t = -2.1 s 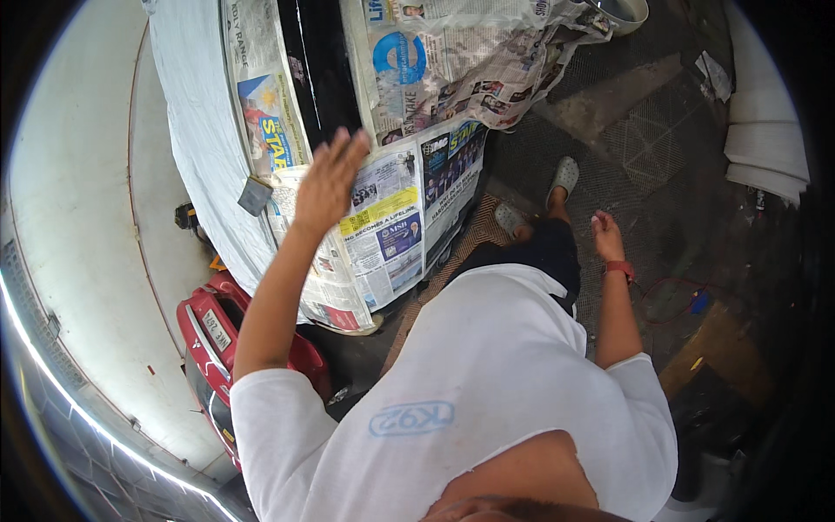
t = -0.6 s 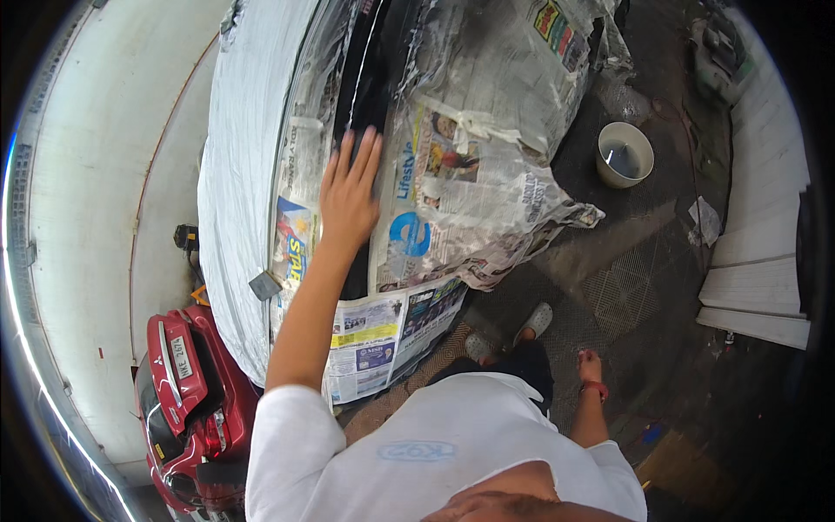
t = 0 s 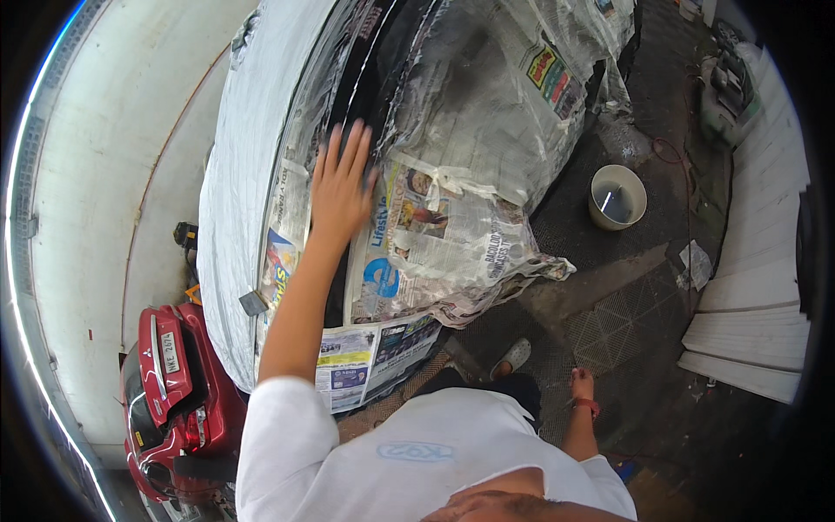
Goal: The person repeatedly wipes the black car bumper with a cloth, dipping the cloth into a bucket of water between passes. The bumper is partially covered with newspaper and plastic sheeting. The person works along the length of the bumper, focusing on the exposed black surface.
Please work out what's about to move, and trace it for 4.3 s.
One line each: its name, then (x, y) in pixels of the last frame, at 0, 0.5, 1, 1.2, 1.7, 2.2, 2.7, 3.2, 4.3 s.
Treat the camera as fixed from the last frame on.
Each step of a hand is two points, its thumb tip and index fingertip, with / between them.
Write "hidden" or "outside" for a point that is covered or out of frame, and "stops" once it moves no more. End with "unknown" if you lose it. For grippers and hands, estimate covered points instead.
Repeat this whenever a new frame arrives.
left hand: (372, 174)/(366, 135) (398, 90)/(386, 51) (399, 42)/(375, 8) (385, 125)/(363, 85) (386, 126)/(355, 90) (396, 103)/(377, 64) (382, 80)/(385, 45) (372, 89)/(373, 50) (399, 42)/(377, 9)
right hand: (574, 369)/(576, 368) (582, 368)/(580, 370) (584, 369)/(582, 371) (585, 384)/(584, 386) (587, 367)/(587, 367) (587, 360)/(587, 362) (574, 397)/(571, 401) (584, 370)/(585, 372) (614, 294)/(617, 293)

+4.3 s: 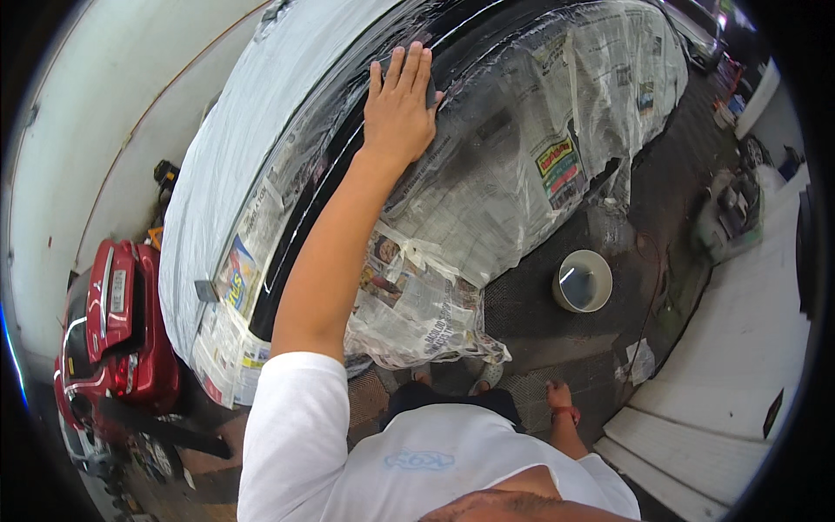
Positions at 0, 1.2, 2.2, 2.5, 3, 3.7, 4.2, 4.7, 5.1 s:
small dark gray wiping cloth: hidden (345, 196) (369, 174) (429, 79) (362, 167) (394, 148) (400, 129) (411, 99) (420, 76)
left hand: (433, 101)/(427, 57) (309, 198)/(281, 170) (304, 203)/(285, 178) (305, 201)/(283, 176) (306, 202)/(284, 178) (305, 200)/(284, 177) (298, 205)/(280, 183) (299, 205)/(279, 182) (311, 196)/(283, 169)
right hand: (547, 382)/(551, 382) (358, 185)/(341, 146) (378, 163)/(362, 127) (413, 104)/(400, 65) (375, 164)/(352, 129) (406, 147)/(397, 103) (414, 124)/(417, 81) (398, 123)/(378, 91) (429, 87)/(407, 56)

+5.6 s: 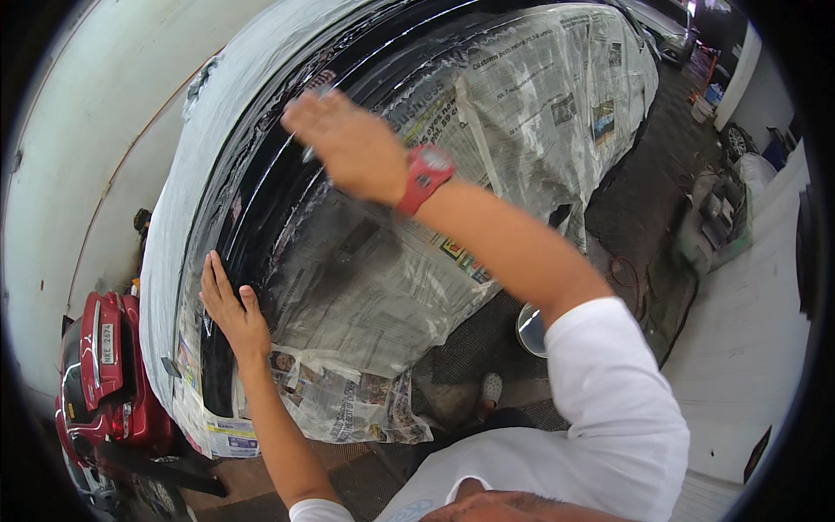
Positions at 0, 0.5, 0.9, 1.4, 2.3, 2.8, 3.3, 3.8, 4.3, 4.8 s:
small dark gray wiping cloth: (314, 130) (311, 158) (248, 274) (231, 302) (558, 361) (550, 342) (528, 333) (633, 252) (344, 33) (344, 47)
left hand: (253, 283)/(214, 252) (267, 280)/(216, 253) (251, 329)/(215, 308) (220, 373)/(211, 356) unknown
right hand: (332, 125)/(304, 101) (333, 150)/(297, 119) (264, 307)/(231, 280) (245, 333)/(219, 312) (561, 359)/(558, 350) (541, 349)/(538, 347) (532, 322)/(529, 328) (641, 231)/(638, 243) (325, 50)/(332, 47) (329, 59)/(321, 28)

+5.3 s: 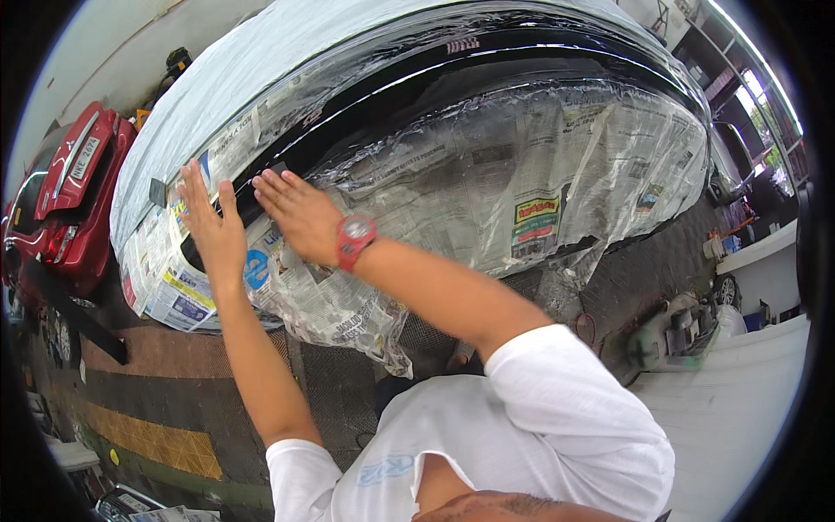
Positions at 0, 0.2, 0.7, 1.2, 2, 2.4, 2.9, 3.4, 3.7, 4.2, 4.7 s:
small dark gray wiping cloth: (278, 174) (405, 98) (502, 60) (608, 61) hidden hidden (618, 69) (607, 76) (618, 77) (634, 79) (602, 52)
left hand: (219, 184)/(189, 167) (189, 300)/(168, 288) (228, 254)/(209, 237) (345, 70)/(318, 52) (316, 80)/(288, 61) (313, 81)/(285, 62) unknown
right hand: (286, 217)/(261, 189) (407, 113)/(394, 70) (509, 61)/(504, 34) (605, 68)/(607, 44) (599, 53)/(591, 27) (571, 59)/(567, 33) (603, 80)/(608, 48) (610, 84)/(617, 61) (652, 89)/(654, 81) (639, 90)/(645, 67) (603, 59)/(603, 39)

